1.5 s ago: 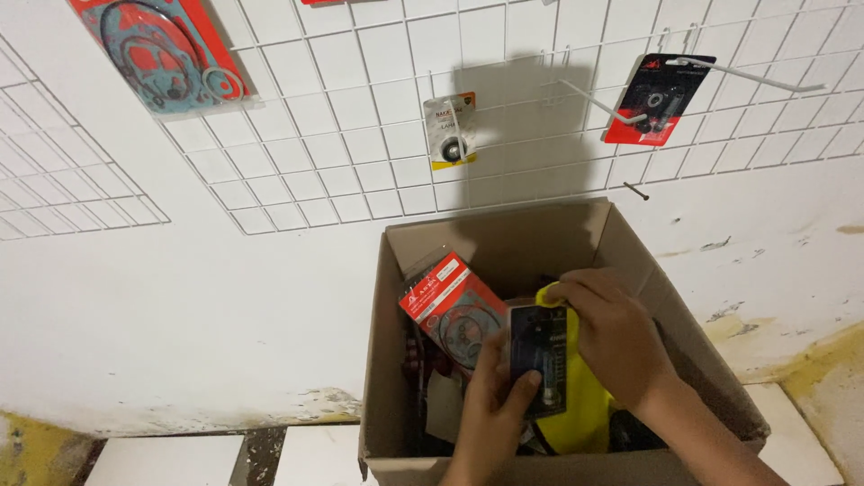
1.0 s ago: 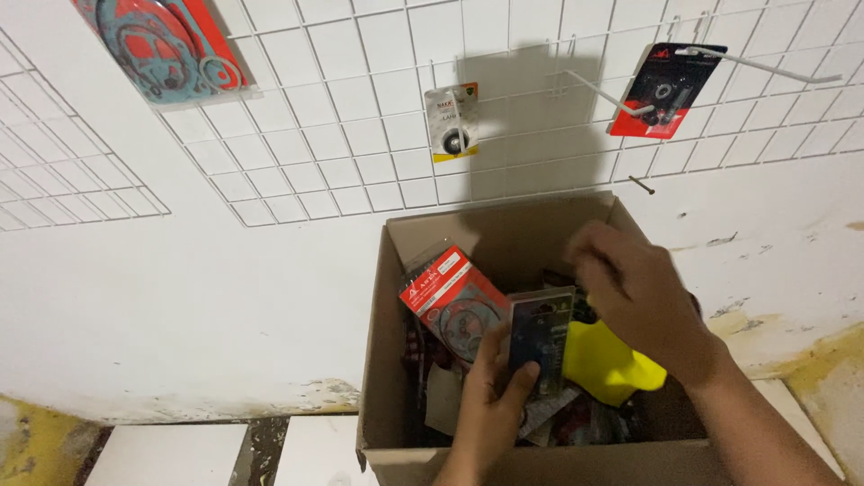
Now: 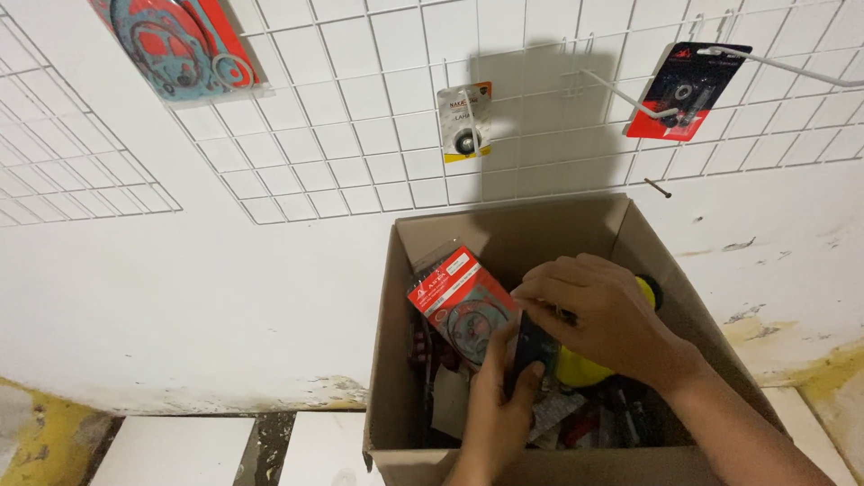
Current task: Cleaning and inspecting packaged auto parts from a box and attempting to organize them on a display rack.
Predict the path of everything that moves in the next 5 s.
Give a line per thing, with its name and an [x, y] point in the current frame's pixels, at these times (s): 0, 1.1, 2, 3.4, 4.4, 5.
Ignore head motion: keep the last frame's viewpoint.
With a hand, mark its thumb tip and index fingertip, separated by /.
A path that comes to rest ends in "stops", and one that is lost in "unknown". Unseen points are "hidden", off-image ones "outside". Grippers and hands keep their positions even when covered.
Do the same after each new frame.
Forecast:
dark blue bulb blister pack: [535, 351] [543, 352] [536, 343] [521, 339] [506, 335] [476, 329]
yellow cleaning cloth: [586, 362] [595, 369] [595, 359] [589, 342] [563, 350] [556, 402]
left hand: [533, 372]/[523, 326] [539, 378]/[536, 330] [535, 367]/[522, 327] [516, 360]/[504, 315] [508, 355]/[478, 310] [468, 346]/[455, 314]
right hand: [528, 312]/[523, 299] [544, 308]/[543, 300] [562, 285]/[556, 277] [587, 239]/[573, 242] [540, 306]/[511, 286] [554, 351]/[535, 334]

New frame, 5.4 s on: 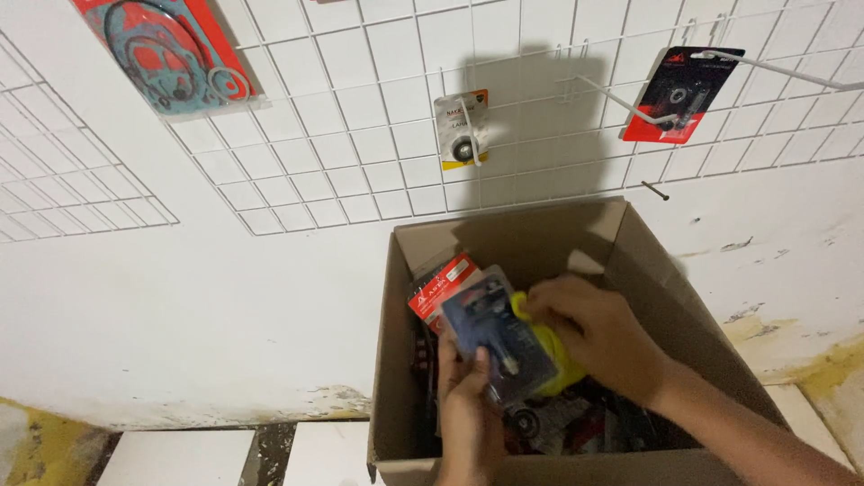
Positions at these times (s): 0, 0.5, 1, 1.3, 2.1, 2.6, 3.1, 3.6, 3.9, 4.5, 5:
dark blue bulb blister pack: [497, 337] [475, 331] [484, 327] [491, 310] [486, 321] [481, 329] [503, 335] [501, 336] [514, 335] [527, 348] [501, 330]
yellow cleaning cloth: [559, 354] [573, 358] [524, 416] [510, 384] [552, 366] [535, 398] [557, 406] [543, 367] [558, 401] [582, 346] [566, 401]
left hand: [484, 356]/[461, 311] [454, 345]/[457, 328] [447, 341]/[452, 306] [471, 339]/[469, 308] [455, 337]/[459, 310] [446, 340]/[445, 308] [454, 340]/[464, 307] [464, 342]/[464, 305] [476, 338]/[473, 302] [484, 339]/[506, 313] [463, 337]/[467, 300]
right hand: [548, 327]/[531, 313] [531, 421]/[508, 390] [531, 423]/[504, 393] [509, 376]/[492, 328] [514, 413]/[490, 377] [548, 401]/[533, 378] [564, 362]/[547, 344] [547, 371]/[528, 345] [553, 339]/[536, 317] [562, 299]/[553, 284] [555, 340]/[530, 322]

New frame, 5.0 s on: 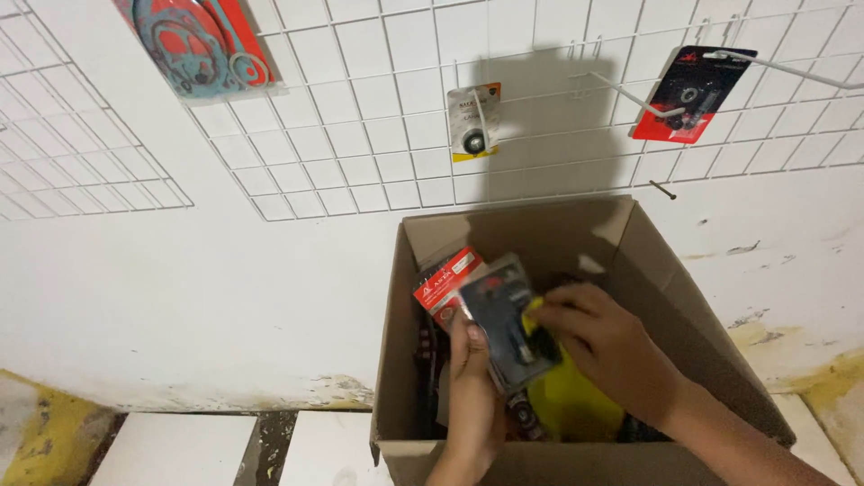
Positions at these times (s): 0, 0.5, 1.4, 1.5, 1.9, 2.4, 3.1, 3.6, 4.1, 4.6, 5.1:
dark blue bulb blister pack: [509, 324] [488, 314] [492, 296] [493, 302] [488, 319] [506, 326] [507, 323] [520, 321] [538, 343] stops
yellow cleaning cloth: [572, 396] [529, 387] [513, 386] [513, 396] [552, 406] [572, 391] [569, 376] [561, 389] [576, 359] [581, 359] [591, 335]
left hand: [471, 330]/[475, 293] [458, 329]/[453, 294] [465, 339]/[501, 312] [458, 335]/[495, 310] [467, 333]/[457, 302] [484, 335]/[476, 300] [483, 330]/[473, 290] [517, 346]/[488, 293] [533, 371]/[517, 315] [534, 368]/[525, 317] [534, 370]/[525, 317]
right hand: [563, 335]/[538, 317] [534, 391]/[520, 360] [490, 368]/[475, 319] [496, 380]/[478, 335] [567, 382]/[549, 362] [579, 344]/[565, 323] [565, 342]/[555, 320] [567, 345]/[552, 325] [566, 337]/[548, 313] [580, 330]/[561, 308] [603, 284]/[583, 256]

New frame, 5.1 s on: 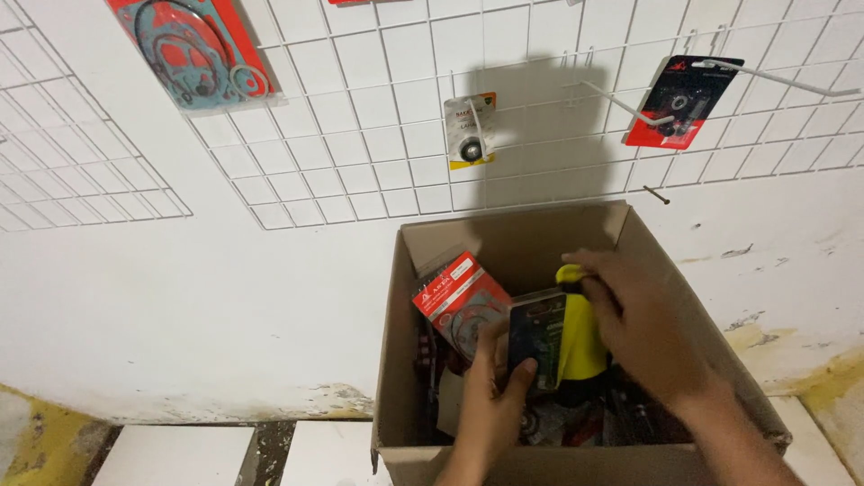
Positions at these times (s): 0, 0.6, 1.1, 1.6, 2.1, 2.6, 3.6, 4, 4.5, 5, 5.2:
dark blue bulb blister pack: [536, 344] [529, 348] [525, 355] [533, 343] [533, 337] [530, 327] [527, 321] [528, 322] [530, 319] [524, 333] [519, 340]
yellow cleaning cloth: [581, 337] [596, 386] [589, 381] [595, 396] [585, 395] [578, 389] [577, 387] [590, 397] [600, 389] [582, 381] [589, 354]
right hand: [591, 287]/[571, 260] [541, 319]/[533, 309] [541, 327]/[539, 312] [546, 318]/[541, 313] [552, 320]/[554, 307] [583, 317]/[556, 301] [550, 314]/[555, 302] [558, 317]/[558, 312] [548, 333]/[554, 317] [570, 279]/[576, 304] [598, 297]/[583, 256]

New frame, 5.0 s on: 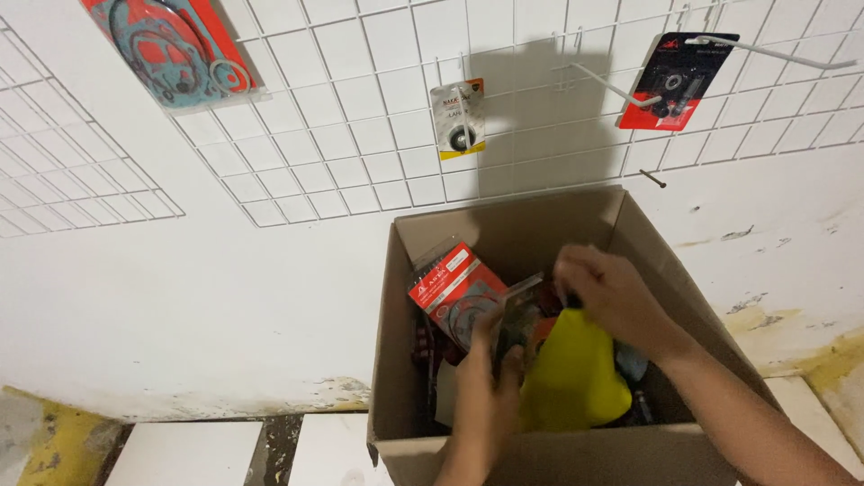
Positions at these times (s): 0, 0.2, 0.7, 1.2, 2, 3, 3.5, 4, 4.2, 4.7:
dark blue bulb blister pack: [517, 324] [512, 331] [519, 339] [518, 339] [525, 342] [482, 321] [486, 324] [492, 324] [481, 320] [506, 312]
yellow cleaning cloth: [575, 371] [584, 344] [561, 350] [561, 356] [560, 352] [538, 388] [535, 398] [519, 374] [534, 394] [546, 382]
left hand: [512, 357]/[506, 306] [510, 351]/[500, 315] [514, 360]/[499, 311] [514, 358]/[492, 304] [518, 361]/[494, 303] [466, 336]/[444, 298] [466, 335]/[446, 302] [468, 334]/[463, 316] [459, 333]/[446, 306] [497, 320]/[486, 295]
right hand: [563, 269]/[570, 294] [592, 286]/[577, 245] [542, 299]/[528, 283] [551, 308]/[534, 281] [542, 320]/[516, 298] [555, 370]/[538, 349] [556, 373]/[541, 347] [511, 419]/[497, 395] [568, 381]/[546, 352] [582, 363]/[570, 333]

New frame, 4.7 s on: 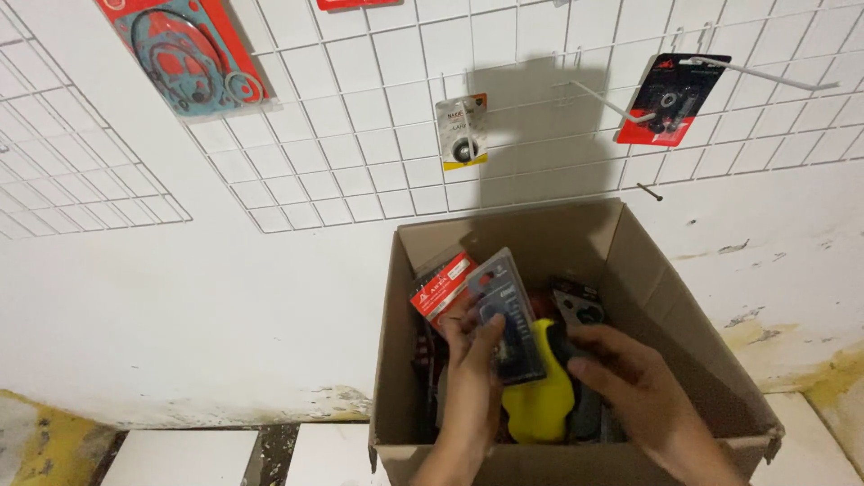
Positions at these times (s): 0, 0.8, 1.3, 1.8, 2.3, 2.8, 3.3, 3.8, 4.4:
dark blue bulb blister pack: [505, 319] [527, 328] [521, 335] [530, 331] [523, 338] stops
yellow cleaning cloth: [543, 389] [544, 397] [544, 406] [549, 408] [559, 407] [573, 395] [574, 395] [569, 397] [573, 354]
left hand: [496, 327]/[486, 302] [484, 324]/[524, 324] [480, 325]/[516, 325] [486, 321]/[525, 319] [480, 324]/[518, 321] [480, 323]/[524, 309] [485, 328]/[518, 324] [483, 324]/[522, 317] [483, 325]/[519, 330]
right hand: [578, 370]/[567, 341] [530, 390]/[499, 341] [516, 372]/[506, 347] [533, 379]/[514, 357] [544, 382]/[520, 353] [556, 360]/[546, 343] [564, 360]/[550, 337] [560, 372]/[549, 352] [573, 321]/[552, 295]

